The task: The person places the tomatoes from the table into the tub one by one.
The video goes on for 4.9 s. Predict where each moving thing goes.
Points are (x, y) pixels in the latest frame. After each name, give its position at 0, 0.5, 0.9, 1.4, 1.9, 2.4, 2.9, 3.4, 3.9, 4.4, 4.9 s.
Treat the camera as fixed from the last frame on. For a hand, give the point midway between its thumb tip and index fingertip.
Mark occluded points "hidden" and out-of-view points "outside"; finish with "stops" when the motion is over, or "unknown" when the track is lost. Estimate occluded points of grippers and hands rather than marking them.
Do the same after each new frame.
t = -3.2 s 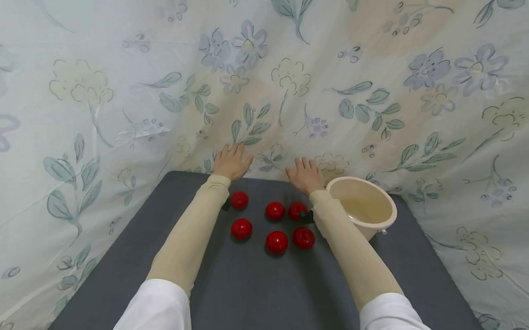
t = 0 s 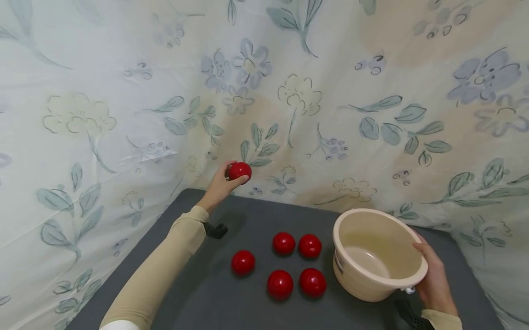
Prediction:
red tomato: (240, 172) (247, 156) (260, 150) (288, 158) (323, 176) (339, 199) (350, 220) (350, 228) (355, 257) (355, 257) hidden
left hand: (242, 170) (250, 153) (263, 148) (291, 156) (328, 175) (345, 199) (357, 218) (362, 229) (357, 226) (339, 206) (274, 205)

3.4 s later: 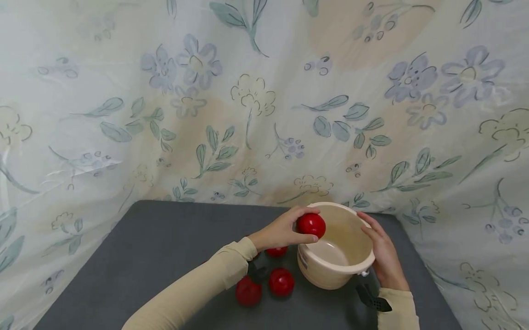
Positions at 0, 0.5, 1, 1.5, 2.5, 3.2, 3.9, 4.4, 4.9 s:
red tomato: (311, 225) (317, 254) stops
red tomato: (208, 275) (208, 275) (208, 275) (208, 275) (206, 271) (207, 271) (205, 247) (201, 211) (209, 190)
left hand: (321, 225) (317, 223) (299, 205) (235, 210) (214, 259) (220, 267) (215, 241) (209, 203) (217, 182)

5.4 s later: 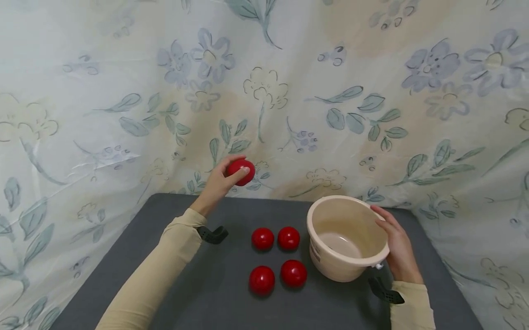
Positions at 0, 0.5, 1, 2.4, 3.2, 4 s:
red tomato: (241, 171) (271, 177) (301, 191) (326, 222) (351, 253) (351, 253)
left hand: (248, 164) (278, 169) (310, 184) (340, 218) (311, 207) (263, 247)

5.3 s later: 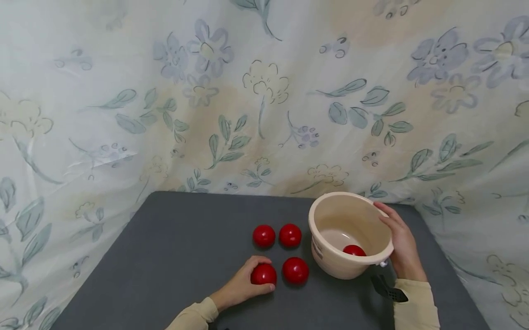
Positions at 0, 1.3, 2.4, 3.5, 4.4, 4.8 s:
red tomato: (264, 276) (236, 196) (267, 178) (322, 204) (329, 230) (339, 236)
left hand: (275, 274) (243, 189) (274, 171) (333, 199) (338, 209) (334, 207)

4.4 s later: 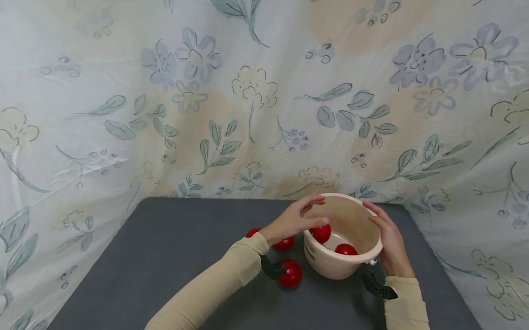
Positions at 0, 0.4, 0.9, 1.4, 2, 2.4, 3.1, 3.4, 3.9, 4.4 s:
red tomato: (320, 231) (330, 237) stops
red tomato: (253, 233) (253, 233) (253, 233) (253, 233) (253, 233) (253, 233) (255, 236) (255, 235) (246, 227) (239, 205)
left hand: (328, 209) (324, 207) (293, 192) (254, 198) (254, 219) (260, 225) (265, 233) (265, 234) (257, 222) (248, 198)

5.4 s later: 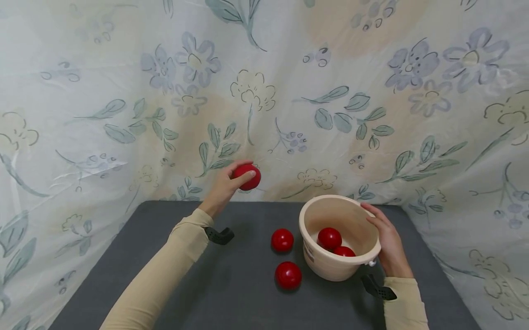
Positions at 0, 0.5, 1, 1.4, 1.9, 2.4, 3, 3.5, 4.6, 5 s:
red tomato: (246, 177) (269, 178) (291, 185) (303, 196) (310, 210) (315, 211) (326, 226) (317, 239) stops
left hand: (255, 169) (279, 171) (301, 178) (314, 190) (322, 204) (328, 206) (328, 207) (312, 198) (287, 211) (287, 223)

